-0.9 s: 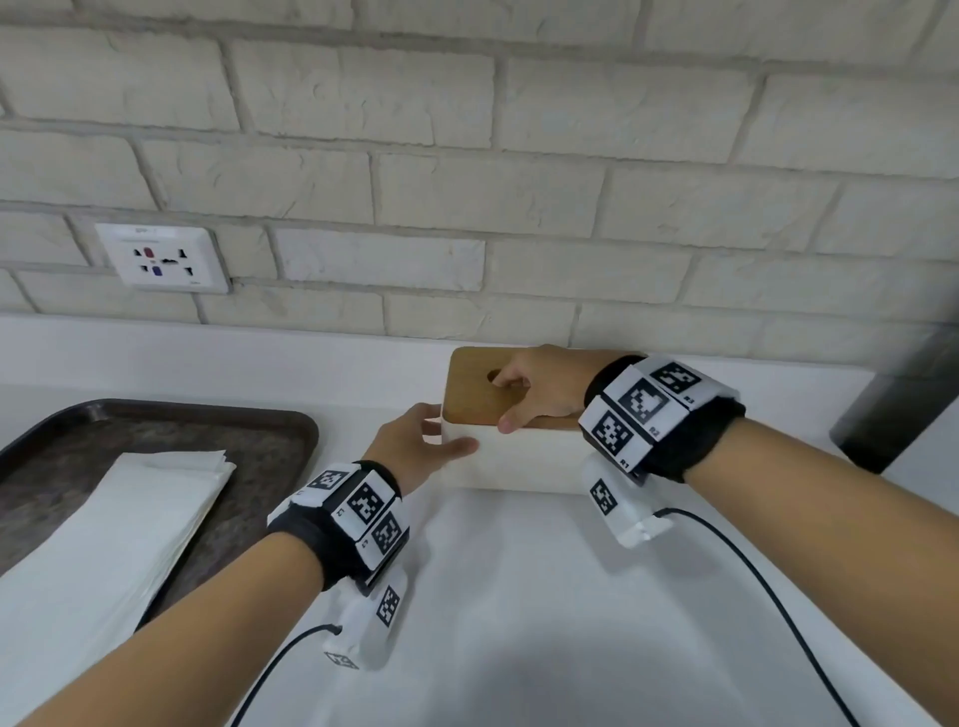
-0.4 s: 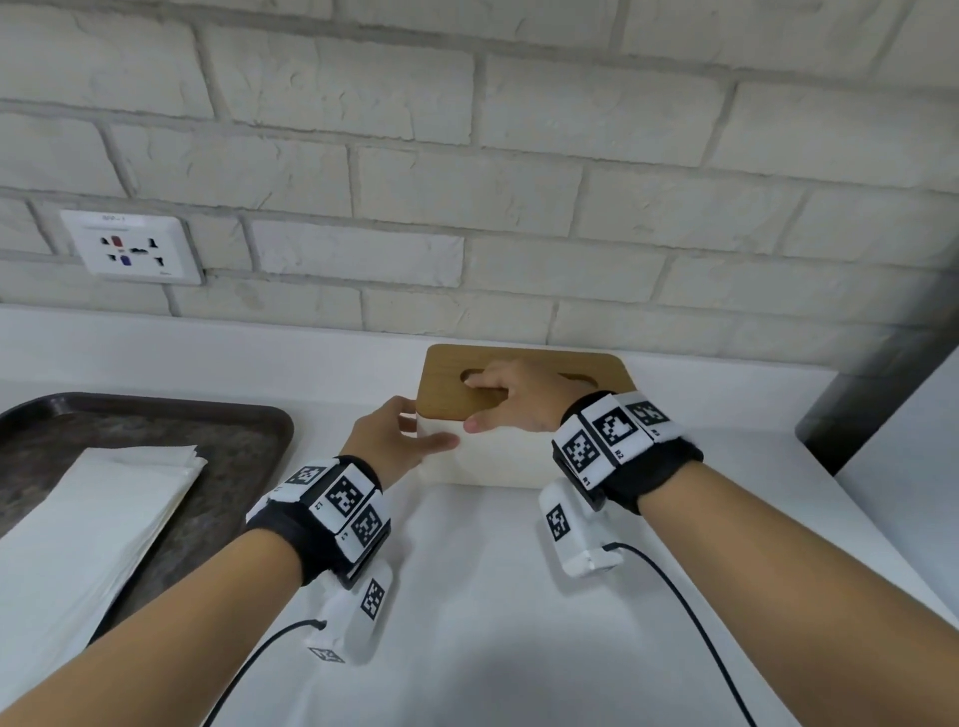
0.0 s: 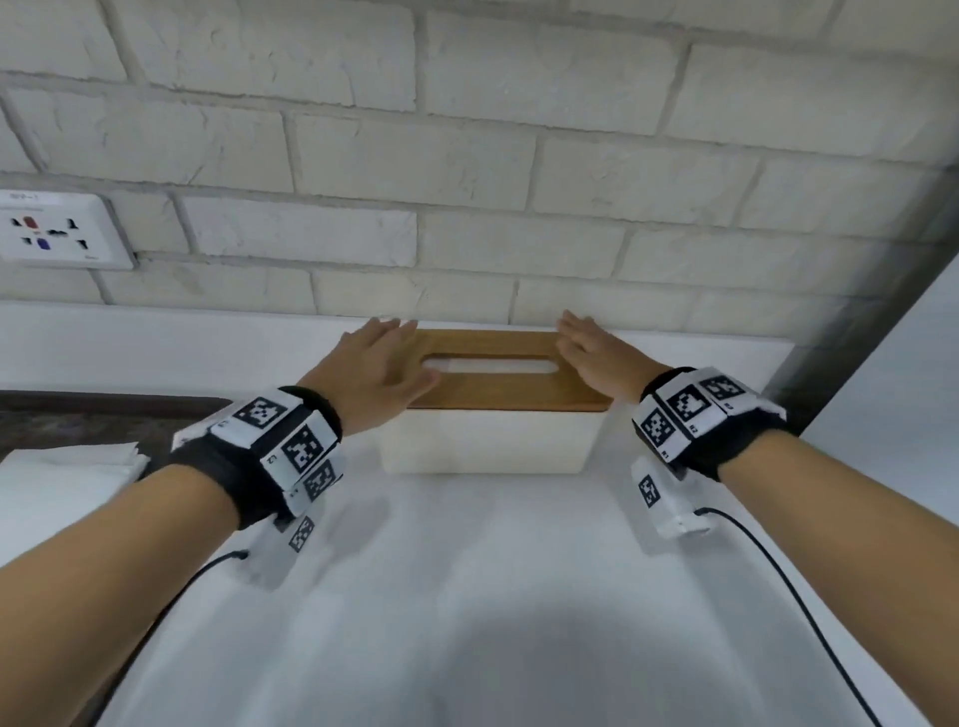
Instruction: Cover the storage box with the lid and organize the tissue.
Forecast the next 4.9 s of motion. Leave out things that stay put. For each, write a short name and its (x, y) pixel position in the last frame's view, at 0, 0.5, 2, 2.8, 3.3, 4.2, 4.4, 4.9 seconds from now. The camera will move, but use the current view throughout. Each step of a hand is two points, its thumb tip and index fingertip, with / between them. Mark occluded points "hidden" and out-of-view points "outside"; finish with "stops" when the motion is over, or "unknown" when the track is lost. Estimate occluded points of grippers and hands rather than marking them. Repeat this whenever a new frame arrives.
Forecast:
wooden slotted lid: (491, 370) (500, 372) (516, 371) stops
left hand: (437, 366)/(411, 316) (457, 374)/(421, 330) (499, 375)/(484, 378) (503, 367)/(515, 374) (491, 378)/(490, 377) (522, 358)/(501, 364) (520, 364)/(506, 363) (504, 374)/(499, 374)
right hand: (558, 342)/(556, 322) (561, 352)/(552, 331) (560, 357)/(548, 335) (555, 356)/(539, 340) (557, 358)/(541, 343) (552, 355)/(534, 338) (531, 372)/(519, 363) (538, 351)/(524, 363)

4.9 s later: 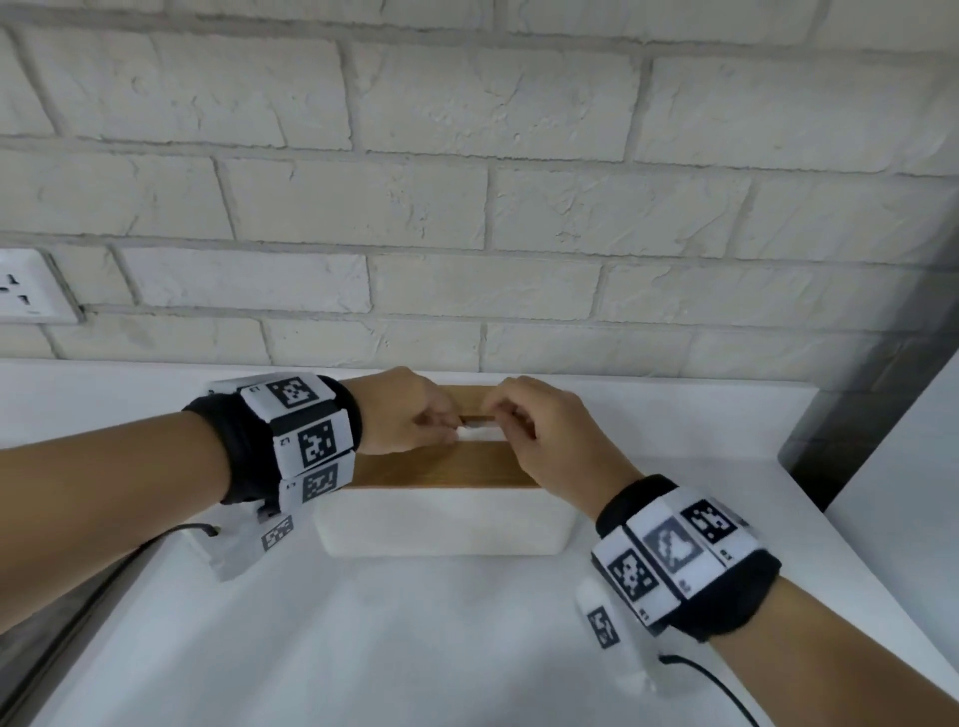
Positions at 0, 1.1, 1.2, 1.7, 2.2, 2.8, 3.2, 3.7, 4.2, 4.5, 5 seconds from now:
white tissue: (475, 432) (462, 418) (463, 415) (479, 420) (501, 413) (486, 419) (487, 419) (470, 416) (470, 410) (447, 412) (464, 406)
left hand: (461, 432)/(461, 430) (448, 409)/(442, 408) (448, 405)/(445, 407) (490, 429)/(473, 403) (485, 402)/(464, 398) (451, 408)/(443, 382) (459, 407)/(446, 411) (451, 406)/(439, 392) (457, 388)/(462, 388) (428, 415)/(422, 405) (401, 381)/(380, 406)
right hand: (497, 407)/(483, 420) (461, 397)/(474, 388) (461, 424)/(470, 395) (489, 413)/(490, 423) (506, 358)/(501, 374) (504, 399)/(492, 402) (517, 407)/(513, 408) (490, 378)/(477, 385) (478, 379)/(473, 396) (470, 397)/(473, 392) (536, 393)/(530, 397)

